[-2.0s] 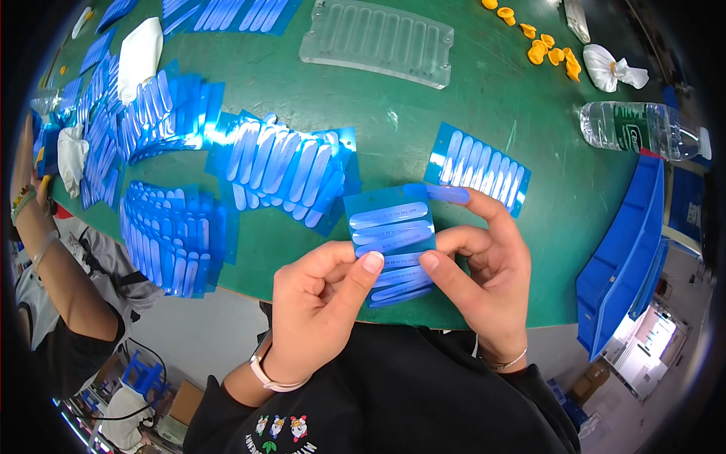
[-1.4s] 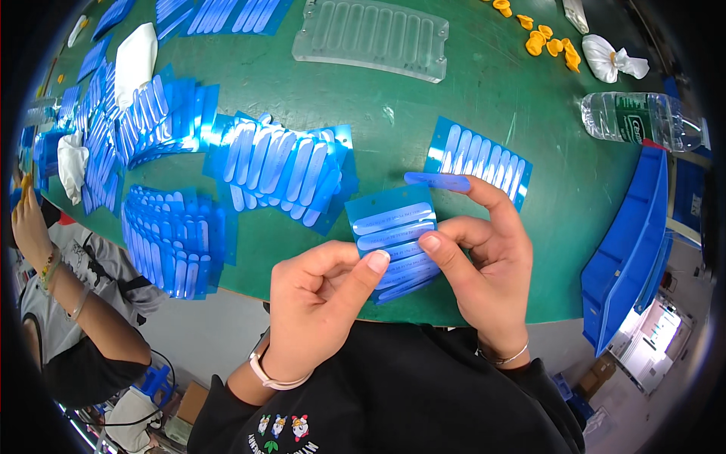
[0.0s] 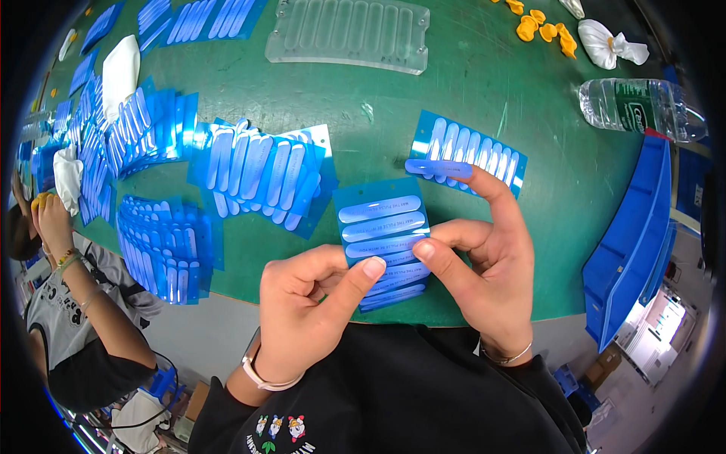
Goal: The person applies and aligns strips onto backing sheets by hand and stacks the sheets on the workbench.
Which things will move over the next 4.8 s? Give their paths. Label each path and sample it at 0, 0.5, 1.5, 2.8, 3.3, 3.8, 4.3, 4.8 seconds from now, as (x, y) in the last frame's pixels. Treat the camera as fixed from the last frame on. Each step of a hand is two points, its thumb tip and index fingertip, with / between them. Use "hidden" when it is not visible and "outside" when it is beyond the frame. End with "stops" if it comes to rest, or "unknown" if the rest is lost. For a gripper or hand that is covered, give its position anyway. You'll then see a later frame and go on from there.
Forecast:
blue backing sheet with strips: (383, 242) (382, 240) (381, 241) (354, 246) (372, 252) (366, 253) (370, 238) (371, 248)
blue strip: (439, 169) (437, 164) (435, 173) (403, 181) (421, 142) (421, 143) (429, 129) (428, 130)
left hand: (373, 266)/(376, 259) (364, 257)/(372, 257) (360, 263)/(366, 259) (326, 254)/(329, 238) (344, 257)/(349, 244) (342, 242)/(338, 242) (346, 219)/(344, 221) (345, 216)/(344, 216)
right hand: (418, 249)/(454, 169) (414, 269)/(453, 167) (406, 281)/(450, 177) (388, 287)/(419, 181) (392, 231)/(434, 144) (395, 235)/(435, 149) (401, 229)/(441, 137) (401, 247)/(440, 137)

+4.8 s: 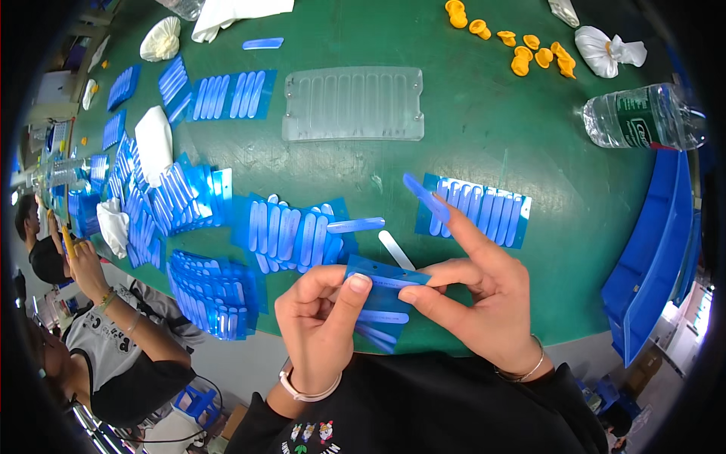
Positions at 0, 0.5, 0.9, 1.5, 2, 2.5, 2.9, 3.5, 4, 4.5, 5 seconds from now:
blue backing sheet with strips: (383, 302) (384, 276) (361, 250) (347, 233) (293, 206) (296, 200) (302, 200) (306, 201) (311, 198) (238, 263) (255, 257)
blue strip: (427, 197) (445, 170) (436, 210) (427, 61) (422, 100) (423, 155) (412, 150) (424, 138) (401, 130) (267, 155) (266, 166)
blue strip: (383, 317) (392, 298) (375, 266) (365, 248) (300, 213) (305, 222) (311, 222) (316, 225) (322, 222) (295, 246) (269, 270)
clear grooved plastic tray: (354, 103) (354, 103) (354, 103) (354, 103) (366, 128) (366, 140) (360, 128) (362, 110) (341, 138) stops
left hand: (361, 277)/(362, 275) (371, 278)/(383, 270) (349, 256)/(365, 258) (337, 253)/(351, 222) (275, 223)/(289, 194) (276, 217)/(290, 204) (285, 218)/(300, 202) (288, 220)/(303, 201) (291, 218)/(307, 200) (226, 269)/(233, 226) (247, 280)/(260, 254)
right hand: (409, 298)/(437, 203) (420, 264)/(453, 177) (444, 245)/(453, 194) (428, 149)/(430, 63) (447, 144)/(447, 107) (425, 192)/(437, 154) (422, 197)/(452, 101) (425, 190)/(470, 94) (449, 161)/(470, 97) (410, 157)/(398, 116) (302, 181)/(299, 136)

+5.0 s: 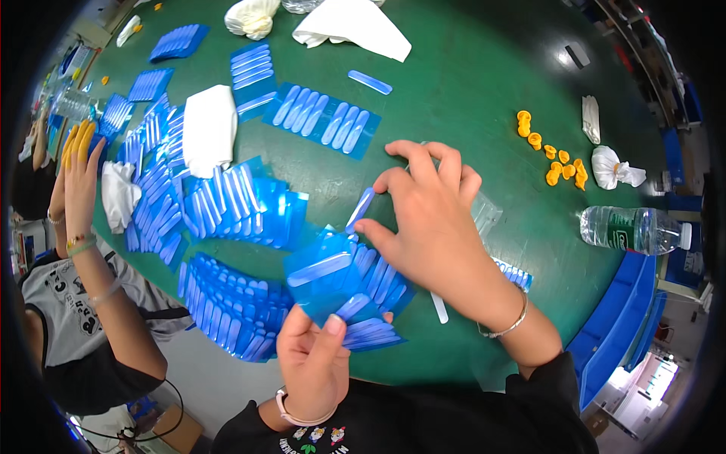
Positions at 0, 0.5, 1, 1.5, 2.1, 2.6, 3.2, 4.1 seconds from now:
blue backing sheet with strips: (337, 292) (349, 329) (367, 328) (394, 347) (398, 345) (398, 346) (402, 350) (400, 333)
blue strip: (361, 209) (361, 218) (436, 292) (461, 315) (486, 339) (424, 372) (408, 368) (396, 339)
blue strip: (352, 306) (358, 342) (381, 338) (405, 361) (408, 359) hidden hidden hidden
left hand: (329, 313)/(339, 289) (345, 348)/(348, 315) (367, 350)/(371, 323) (388, 371)/(396, 346) (394, 370)/(401, 345) (391, 371)/(388, 346) (397, 371)/(400, 341) (386, 337)/(395, 323)
right hand: (374, 228)/(389, 190) (366, 231)/(384, 204) (455, 297)/(471, 279) (492, 343)/(503, 328) (473, 366)/(487, 354) (439, 373)/(450, 359) (428, 361)/(437, 355) (412, 340)/(426, 332)

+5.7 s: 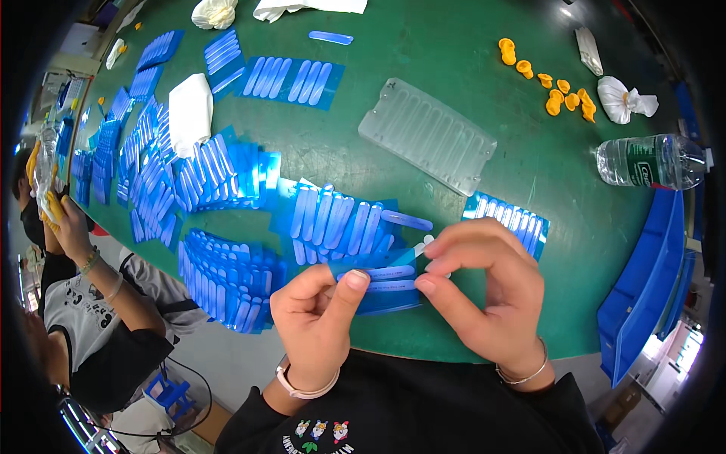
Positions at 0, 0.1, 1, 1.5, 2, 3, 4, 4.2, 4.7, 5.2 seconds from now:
blue backing sheet with strips: (383, 285) (383, 282) (386, 285) (385, 284) (359, 289) (371, 288) (352, 293) (361, 290) (368, 298) (379, 296)
blue strip: (390, 286) (391, 285) (390, 286) (390, 282) (361, 294) (378, 287) (338, 271) (346, 269) (363, 287) (381, 288)
blue strip: hidden hidden hidden hidden hidden hidden (443, 296) (413, 304) (420, 316) (401, 321)
left hand: (361, 274)/(359, 272) (361, 275)/(361, 273) (367, 272)/(363, 272) (351, 280)/(355, 268) (323, 281)/(328, 279) (349, 281)/(350, 276) (346, 317)/(338, 256) (359, 325)/(343, 256) (358, 323)/(366, 283) (355, 321)/(379, 294)
right hand: (416, 282)/(428, 275) (419, 279)/(427, 265) (410, 280)/(416, 279) (422, 270)/(418, 275) (390, 290)/(390, 288) (405, 282)/(405, 284) (452, 304)/(461, 274) (431, 321)/(438, 284) (427, 320)/(441, 314) (407, 326)/(417, 320)

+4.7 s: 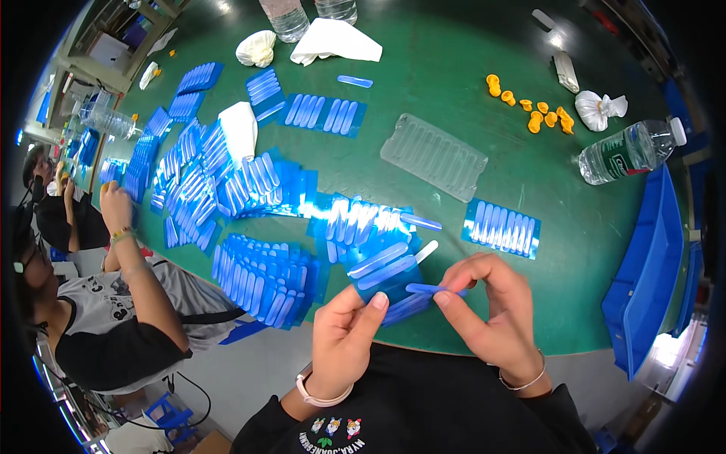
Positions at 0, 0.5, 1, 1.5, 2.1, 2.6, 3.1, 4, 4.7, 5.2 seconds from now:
blue backing sheet with strips: (391, 281) (400, 282) (404, 278) (395, 284) (397, 291) (341, 286) (369, 268) (386, 273) (389, 272) (390, 280)
blue strip: (387, 272) (401, 275) (407, 279) (396, 279) (395, 283) (330, 272) (364, 252) (383, 258) (390, 263) hidden
blue strip: (421, 221) (421, 221) (421, 221) (421, 221) (421, 221) (421, 221) (423, 220) (384, 288) (389, 291) hidden
blue strip: (436, 291) (421, 292) (412, 293) (399, 289) (400, 293) (338, 282) (369, 263) (387, 271) (389, 278) hidden
left hand: (383, 302)/(389, 271) (380, 304)/(399, 281) (399, 306)/(411, 285) (379, 296)/(394, 284) (379, 299)/(392, 283) (332, 287)/(332, 274) (367, 299)/(355, 257) (381, 307)/(379, 269) (379, 296)/(387, 277) (385, 299)/(389, 286)
right hand: (442, 295)/(453, 287) (425, 298)/(434, 289) (420, 300)/(426, 292) (424, 299)/(460, 284) (429, 289)/(428, 283) (463, 239)/(471, 234) (435, 231)/(436, 218) (399, 286)/(403, 274) (413, 287)/(413, 272) (408, 292)/(403, 278)

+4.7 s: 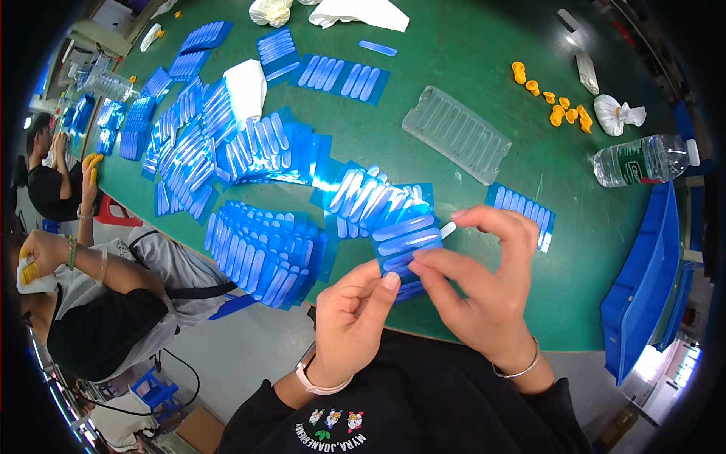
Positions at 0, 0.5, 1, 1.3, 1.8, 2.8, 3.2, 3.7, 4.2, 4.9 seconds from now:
blue backing sheet with strips: (407, 252) (405, 260) (404, 272) (397, 274) (394, 273) (417, 258) (420, 253) stops
blue strip: (408, 242) hidden hidden hidden hidden (418, 251) (421, 244) stops
blue strip: (408, 274) hidden hidden hidden hidden (423, 274) (425, 269) stops
blue strip: (406, 259) hidden hidden hidden hidden (419, 265) (420, 260) (423, 263) stops
left hand: (395, 278)/(403, 257) (397, 281)/(401, 267) (398, 290)/(400, 285) (392, 293)/(393, 280) (391, 294)/(395, 272) (396, 287)/(405, 261) (396, 280)/(404, 251) (400, 278)/(409, 257) (406, 264)/(413, 260) (405, 257)/(414, 261)
right hand: (431, 270)/(436, 254) (425, 275)/(421, 260) (417, 283)/(417, 271) (412, 288)/(414, 275) (415, 291)/(411, 274) (438, 284)/(443, 269) (441, 277)/(443, 268) (440, 272)/(451, 265) (442, 274)/(449, 268) (444, 268)/(449, 265)

